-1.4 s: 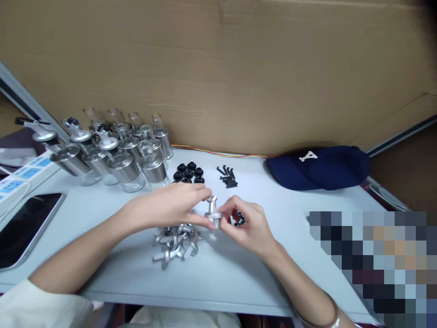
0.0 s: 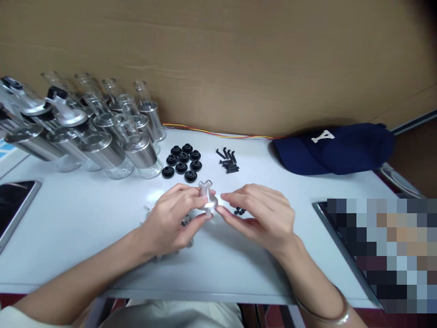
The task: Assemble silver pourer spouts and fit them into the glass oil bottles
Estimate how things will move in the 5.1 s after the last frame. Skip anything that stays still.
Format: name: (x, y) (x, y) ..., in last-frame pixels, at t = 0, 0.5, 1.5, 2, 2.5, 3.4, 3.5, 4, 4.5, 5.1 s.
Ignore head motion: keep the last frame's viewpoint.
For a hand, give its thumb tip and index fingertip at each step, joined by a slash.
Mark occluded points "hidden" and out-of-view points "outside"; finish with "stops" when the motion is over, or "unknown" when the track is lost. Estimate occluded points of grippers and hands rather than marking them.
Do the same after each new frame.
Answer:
silver pourer spout: (208, 200) (221, 216) (216, 204) (215, 204) (216, 205) (220, 206) (221, 207) (224, 211) (223, 211) (218, 199)
small black spout cap: hidden hidden (233, 185) (227, 188) (227, 189) (228, 193) (229, 194) (233, 200) (234, 203) hidden
left hand: (208, 214)/(209, 207) (211, 221)/(220, 226) (211, 216)/(218, 213) (211, 215)/(216, 210) (212, 217)/(219, 213) (215, 222)/(220, 215) (216, 223)/(222, 215) (215, 224)/(223, 219) (214, 223)/(221, 219) (214, 220)/(213, 194)
right hand: (223, 202)/(223, 201) (249, 193)/(241, 198) (232, 180)/(230, 188) (225, 182)/(226, 190) (225, 189)/(230, 188) (230, 188)/(218, 187) (229, 190)/(212, 191) (233, 200)/(217, 203) (232, 199)/(217, 204) (218, 191)/(221, 195)

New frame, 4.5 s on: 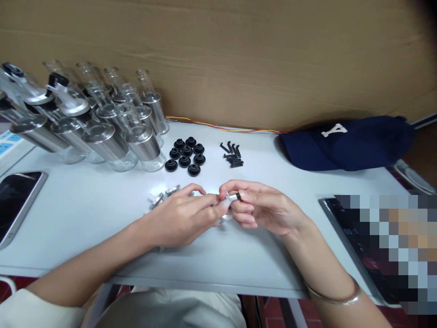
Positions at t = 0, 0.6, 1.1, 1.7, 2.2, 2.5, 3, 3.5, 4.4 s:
silver pourer spout: (227, 204) (222, 192) (224, 188) (236, 180) (228, 182) (227, 182) (229, 183) (228, 188) (226, 193)
black ribbed stopper: (194, 170) (194, 170) (194, 170) (211, 180) (212, 182) (211, 179) (212, 183) (214, 189) (215, 193)
left hand: (217, 216)/(225, 212) (217, 214)/(216, 187) (199, 186)/(197, 179) (202, 181)/(201, 185) (207, 185)/(204, 170) (208, 185)/(205, 173) (212, 190)/(211, 175) (211, 197)/(213, 183) (214, 200)/(214, 188)
right hand: (237, 192)/(221, 197) (222, 184)/(226, 189) (225, 181)/(226, 184) (238, 175)/(243, 179) (232, 180)/(240, 183) (229, 183)/(235, 182) (230, 185)/(233, 184) (228, 191)/(234, 190) (226, 197)/(233, 196)

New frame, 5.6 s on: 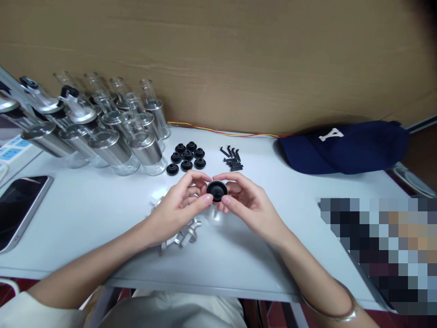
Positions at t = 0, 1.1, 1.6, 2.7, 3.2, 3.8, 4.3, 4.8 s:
silver pourer spout: (217, 198) (214, 200) (212, 202) (211, 197) (213, 196) (212, 188) stops
black ribbed stopper: (216, 190) (214, 208) (213, 210) (211, 204) (213, 203) (213, 197) (212, 201) (215, 205)
left hand: (212, 196)/(210, 185) (210, 217)/(206, 207) (208, 220)/(205, 208) (207, 208)/(207, 203) (207, 208)/(212, 198) (218, 207)/(213, 191) (213, 205)/(218, 193) (219, 211)/(225, 193)
right hand: (218, 197)/(213, 182) (219, 221)/(218, 208) (218, 221)/(220, 212) (213, 210)/(216, 204) (208, 215)/(222, 203) (218, 202)/(222, 196) (215, 207)/(220, 194) (220, 198)/(227, 197)

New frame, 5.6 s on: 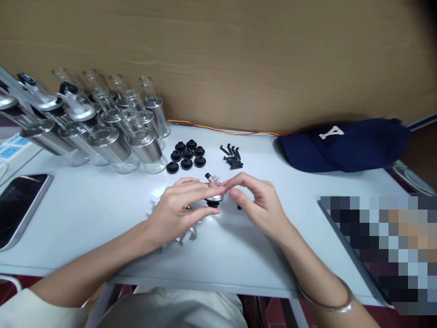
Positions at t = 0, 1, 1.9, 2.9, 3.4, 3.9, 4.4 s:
silver pourer spout: (214, 190) (213, 189) (218, 199) (218, 196) (219, 196) (217, 192) (217, 192)
small black spout cap: (208, 176) (208, 174) (215, 182) (214, 178) stops
black plastic lever: hidden (239, 180) (233, 166) (222, 177) stops
left hand: (218, 209)/(228, 191) (215, 206)/(207, 165) (219, 217)/(211, 163) (220, 216)/(217, 164) stops
right hand: (224, 188)/(225, 192) (248, 182)/(242, 183) (246, 173)/(236, 171) (233, 188)/(226, 188) (234, 188)/(228, 190) (218, 203)/(218, 176) (220, 203)/(215, 176)

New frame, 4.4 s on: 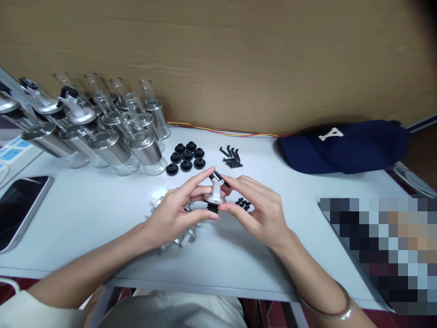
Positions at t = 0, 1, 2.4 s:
silver pourer spout: (216, 194) (215, 193) (229, 179)
black ribbed stopper: (213, 207) (212, 204) (224, 190)
black plastic lever: (219, 177) (219, 177) (235, 166)
left hand: (214, 216)/(215, 167) (215, 213)/(215, 169) (141, 135)/(121, 110)
right hand: (218, 205)/(214, 178) (217, 199)/(218, 194) (227, 189)/(226, 184)

